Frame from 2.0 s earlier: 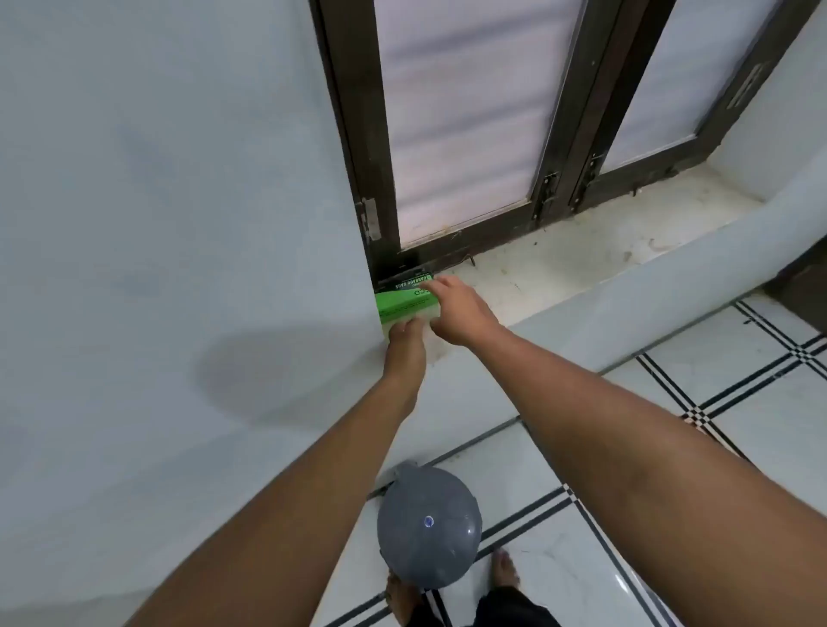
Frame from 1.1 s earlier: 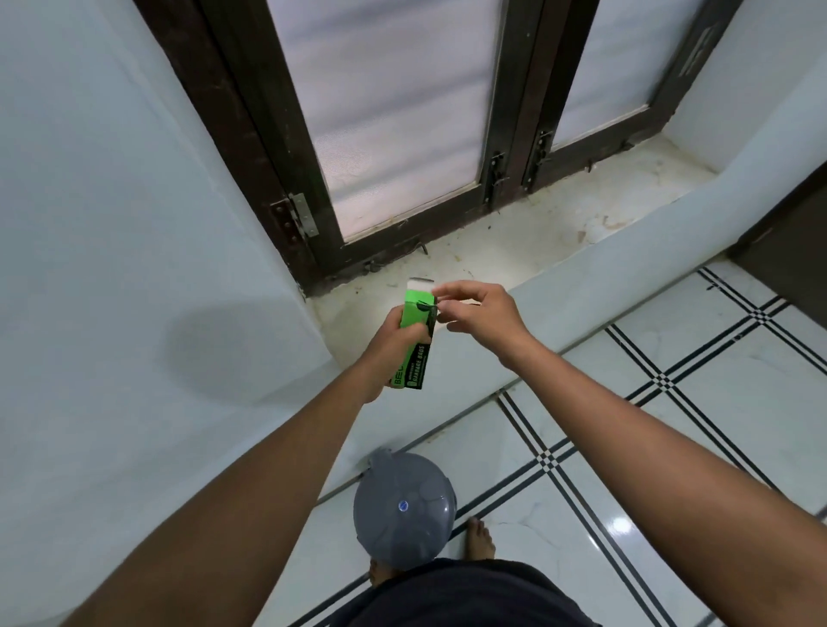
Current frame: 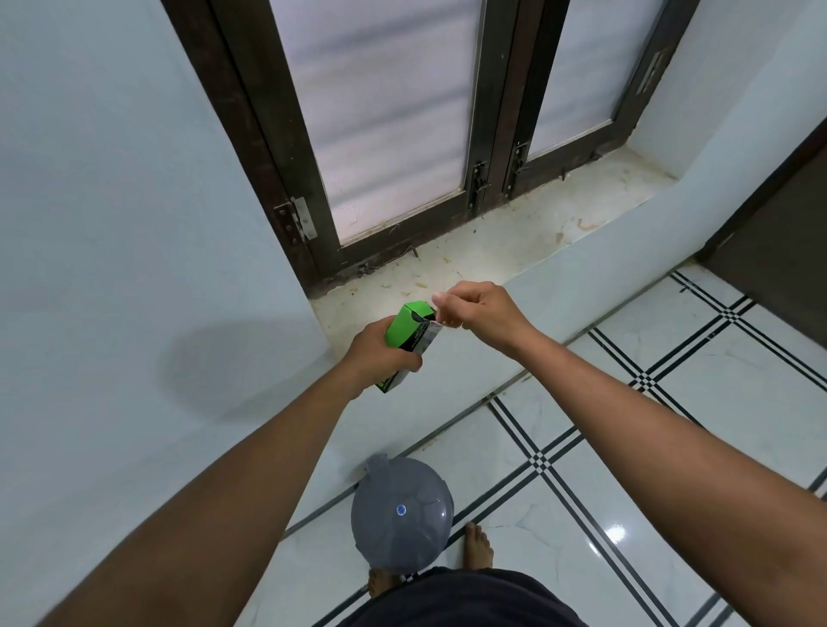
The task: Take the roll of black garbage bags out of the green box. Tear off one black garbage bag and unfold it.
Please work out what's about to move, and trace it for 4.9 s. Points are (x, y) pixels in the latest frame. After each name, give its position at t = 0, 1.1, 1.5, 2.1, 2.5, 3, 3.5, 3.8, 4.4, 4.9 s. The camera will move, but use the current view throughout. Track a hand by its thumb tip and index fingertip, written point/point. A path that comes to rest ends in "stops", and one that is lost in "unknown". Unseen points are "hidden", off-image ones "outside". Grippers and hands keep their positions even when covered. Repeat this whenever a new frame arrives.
green cardboard box: (407, 341) (438, 319) (452, 281) (385, 299) stops
roll of black garbage bags: hidden hidden (493, 305) (446, 279) (423, 295) (421, 290) (414, 320) (408, 334) (423, 330) (432, 327)
single black garbage bag: hidden hidden hidden hidden (459, 286) (461, 298) (462, 336) (451, 368) (467, 337) (482, 329)
left hand: (421, 364)/(417, 339) (429, 339)/(429, 297) (430, 289)/(447, 254) (433, 269)/(435, 279) (436, 280)/(439, 287) (446, 302)/(439, 285) (433, 325)/(432, 319) (426, 340)/(432, 333) (439, 330)/(444, 322) (454, 318)/(452, 317)
right hand: (436, 299)/(441, 319) (467, 306)/(459, 313) (487, 280)/(475, 288) (455, 276)/(439, 283) (480, 300)/(467, 286) (451, 288)/(460, 305) (492, 335)/(464, 305) (421, 327)/(441, 340) (471, 320)/(478, 331) (508, 320)/(474, 318)

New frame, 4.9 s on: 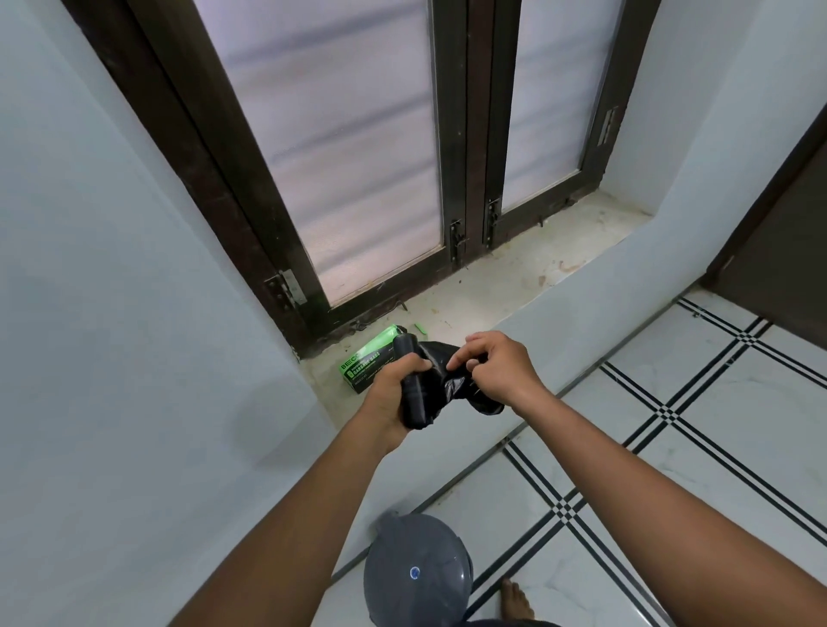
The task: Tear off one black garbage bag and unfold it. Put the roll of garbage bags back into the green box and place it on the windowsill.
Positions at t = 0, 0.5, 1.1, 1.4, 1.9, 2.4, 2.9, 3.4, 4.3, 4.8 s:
green cardboard box: (371, 358) (371, 358) (371, 358) (371, 358) (371, 358) (371, 358) (371, 358) (371, 358) (371, 358) (383, 346)
roll of black garbage bags: (412, 380) (406, 384) (407, 393) (410, 388) (413, 388) (423, 390) (411, 381) (382, 363) (412, 342) (428, 320)
single black garbage bag: (461, 379) (461, 386) (462, 392) (461, 395) (457, 404) (458, 405) (461, 405) (472, 390) (453, 274) (405, 298)
left hand: (431, 371)/(432, 369) (419, 363)/(428, 365) (432, 389)/(423, 376) (433, 379)/(428, 375) (439, 382)/(426, 375) (447, 384)/(434, 369) (428, 364)/(412, 353) (393, 344)/(370, 347) (394, 326)/(387, 327) (403, 299)/(399, 306)
right hand: (486, 367)/(453, 368) (441, 365)/(474, 369) (493, 383)/(454, 368) (453, 364)/(461, 368) (448, 375)/(446, 372) (459, 384)/(460, 390) (450, 393)/(450, 391) (482, 364)/(478, 367) (461, 296)/(464, 285) (430, 324)/(418, 307)

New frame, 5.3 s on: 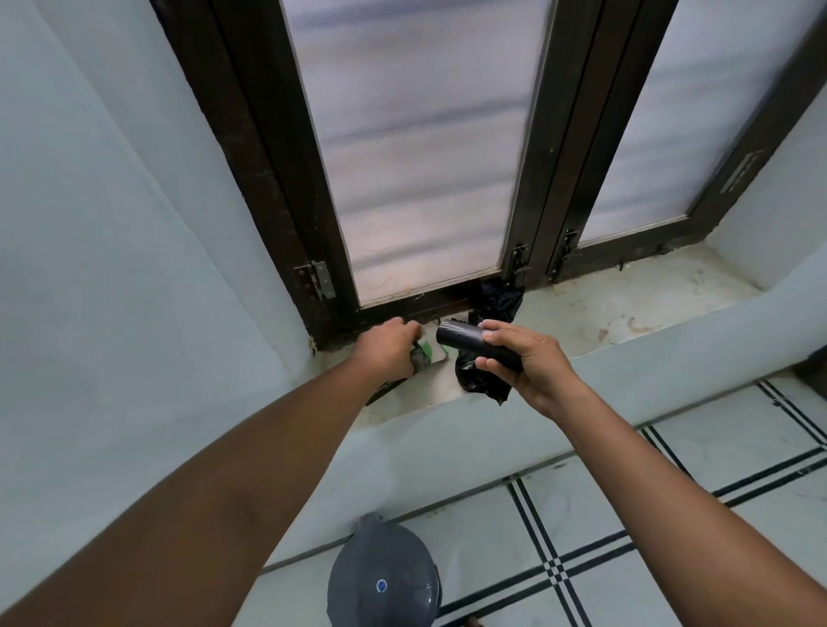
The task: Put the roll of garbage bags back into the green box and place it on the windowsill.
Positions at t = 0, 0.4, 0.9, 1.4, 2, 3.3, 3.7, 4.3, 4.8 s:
green cardboard box: (419, 354) (394, 367) (399, 370) (407, 378) (402, 380) (414, 368) (415, 372) (411, 369) (403, 357)
roll of black garbage bags: (478, 344) (439, 320) (444, 337) (427, 350) (422, 351) hidden hidden hidden hidden
left hand: (412, 365)/(419, 332) (382, 340)/(388, 343) (386, 338)/(386, 340) (408, 359)/(412, 353) (411, 374)/(402, 346) (421, 358)/(405, 334) (416, 359)/(410, 345) (419, 371)/(388, 335) (395, 329)/(378, 329)
right hand: (485, 335)/(480, 327) (443, 310)/(438, 304) (445, 324)/(444, 326) (420, 352)/(428, 338) (410, 359)/(428, 343) (436, 341)/(438, 336) (410, 335)/(408, 333) (387, 339)/(400, 327) (421, 348)/(423, 332)

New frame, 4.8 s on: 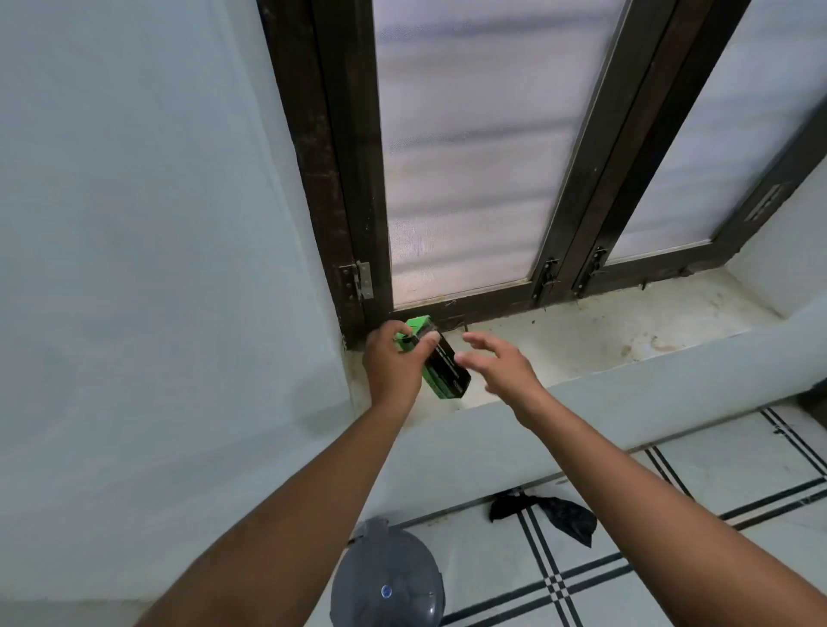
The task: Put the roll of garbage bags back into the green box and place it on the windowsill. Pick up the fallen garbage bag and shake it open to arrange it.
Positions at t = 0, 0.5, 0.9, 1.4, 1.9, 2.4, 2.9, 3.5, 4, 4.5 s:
green cardboard box: (437, 361) (411, 353) (393, 361) stops
single black garbage bag: (545, 511) (545, 511) (545, 511) (545, 511) (564, 500) (578, 501) (656, 612) outside hidden hidden
left hand: (432, 332)/(414, 332) (393, 368)/(376, 354) (459, 416)/(472, 406) (522, 508)/(524, 506) (502, 510)/(493, 509) (549, 471)/(549, 475) (545, 517)/(534, 543) outside outside outside
right hand: (457, 352)/(458, 337) (435, 347)/(439, 345) (500, 403)/(486, 398) (561, 519)/(554, 515) (543, 529)/(541, 512) (552, 527)/(550, 522) (533, 550)/(537, 529) outside outside outside

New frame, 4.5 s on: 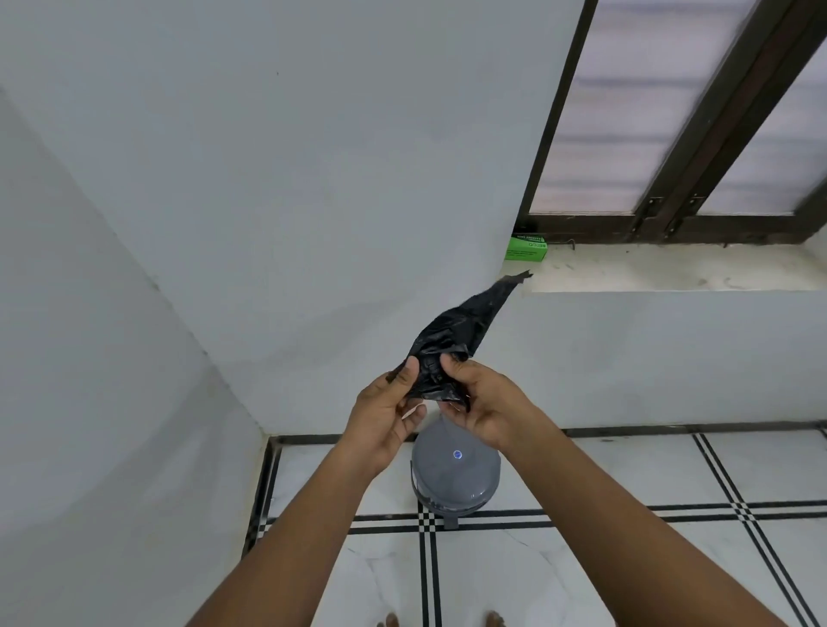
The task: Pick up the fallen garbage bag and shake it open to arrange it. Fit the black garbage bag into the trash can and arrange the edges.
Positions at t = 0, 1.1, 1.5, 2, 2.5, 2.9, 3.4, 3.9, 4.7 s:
single black garbage bag: (455, 336) (526, 349) (547, 345) (553, 362) (586, 337) (587, 346) (572, 402) (506, 415) (485, 387)
left hand: (418, 364)/(419, 380) (429, 353)/(454, 362) (502, 394)/(476, 353) (489, 306)/(482, 324) (482, 359)/(492, 378) (471, 347)/(488, 364) (467, 406)/(459, 397) (408, 418)/(413, 377) (395, 426)/(404, 371)
right hand: (435, 361)/(435, 366) (478, 362)/(480, 361) (505, 353)/(496, 354) (508, 390)/(500, 383) (515, 366)/(538, 339) (513, 370)/(514, 368) (530, 359)/(525, 352) (466, 383)/(467, 389) (494, 404)/(479, 403)

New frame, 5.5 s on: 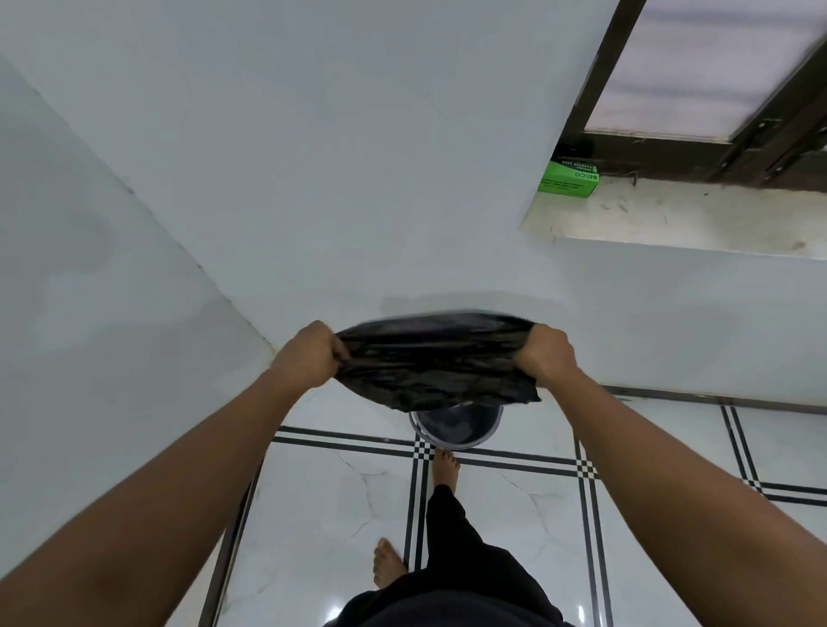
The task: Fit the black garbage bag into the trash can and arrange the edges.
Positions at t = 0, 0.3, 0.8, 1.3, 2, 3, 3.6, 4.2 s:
single black garbage bag: (437, 361) (426, 327) (437, 418) (445, 396) (457, 402) (458, 397) (460, 381) (459, 384)
left hand: (331, 366)/(346, 367) (370, 335)/(342, 316) (387, 401)/(379, 389) (404, 414)/(404, 393) (425, 389)/(429, 376) (431, 398)/(440, 366) (417, 378)/(430, 352) (406, 387)/(422, 382)
right hand: (521, 356)/(524, 357) (497, 330)/(507, 312) (496, 411)/(495, 411) (484, 407)/(489, 389) (460, 415)/(471, 414) (479, 396)/(475, 395) (501, 376)/(492, 372) (504, 393)/(500, 400)

